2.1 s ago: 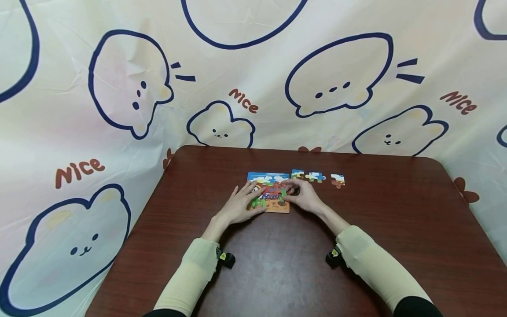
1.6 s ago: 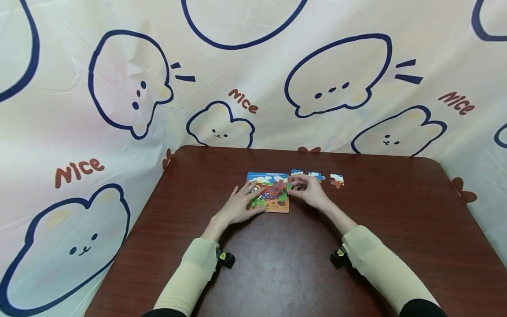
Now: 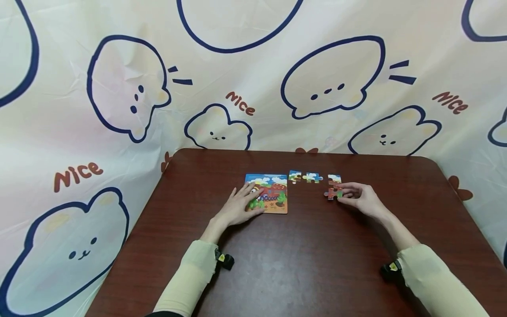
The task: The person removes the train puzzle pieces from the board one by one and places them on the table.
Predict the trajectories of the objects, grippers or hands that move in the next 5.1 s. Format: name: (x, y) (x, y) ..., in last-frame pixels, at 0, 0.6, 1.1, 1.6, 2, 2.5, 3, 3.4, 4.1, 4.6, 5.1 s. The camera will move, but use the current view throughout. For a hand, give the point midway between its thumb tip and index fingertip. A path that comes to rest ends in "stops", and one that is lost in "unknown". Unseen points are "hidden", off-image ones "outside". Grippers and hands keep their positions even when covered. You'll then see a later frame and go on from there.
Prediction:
right hand: (333, 193) (334, 195) (335, 196) (335, 196) (334, 191) (319, 184) (294, 183) (278, 187) (268, 192) stops

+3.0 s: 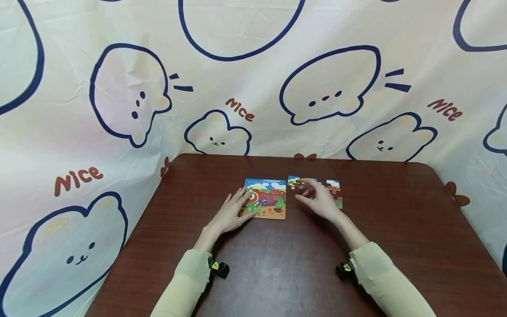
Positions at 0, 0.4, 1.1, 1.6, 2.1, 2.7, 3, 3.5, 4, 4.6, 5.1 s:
right hand: (293, 188) (277, 192) (267, 197) stops

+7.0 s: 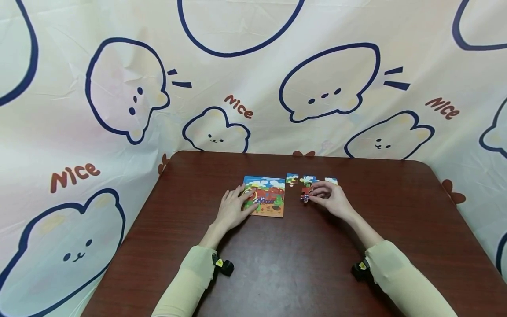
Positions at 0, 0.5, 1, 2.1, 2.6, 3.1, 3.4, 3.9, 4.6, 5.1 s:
right hand: (305, 192) (308, 192) (310, 194) (309, 188) (296, 185) (266, 186) (257, 189) (254, 192) (252, 193) (251, 196)

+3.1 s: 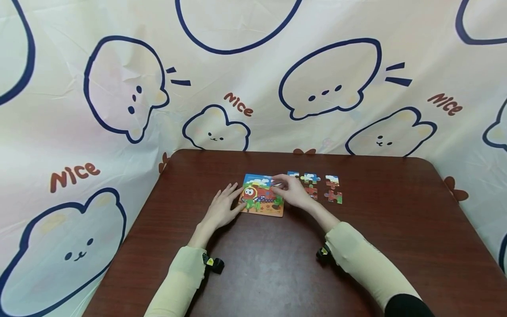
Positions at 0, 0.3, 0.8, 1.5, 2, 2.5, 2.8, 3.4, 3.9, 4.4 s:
train face puzzle piece: (250, 193) (250, 193) (250, 193) (249, 192) (251, 191) (251, 192) (251, 192) (254, 188) (268, 186) (283, 187)
right hand: (267, 184) (258, 187) (255, 190) (252, 192) (252, 194) (250, 193) (250, 193) (255, 189) (268, 187) (283, 188)

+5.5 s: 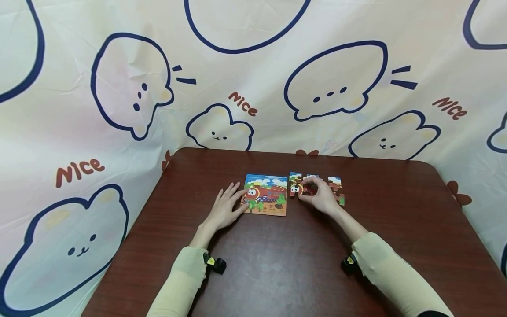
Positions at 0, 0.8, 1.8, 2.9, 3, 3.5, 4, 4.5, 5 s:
right hand: (295, 190) (295, 193) (272, 207) (271, 206) (271, 206) (271, 204) stops

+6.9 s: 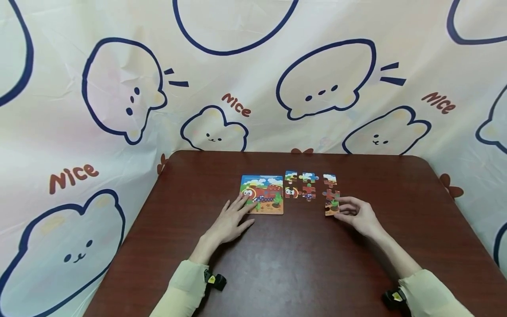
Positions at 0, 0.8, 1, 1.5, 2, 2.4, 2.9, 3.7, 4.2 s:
right hand: (329, 208) (330, 211) (330, 213) (330, 213) (326, 204) (309, 198) (280, 198) (261, 205) (259, 206)

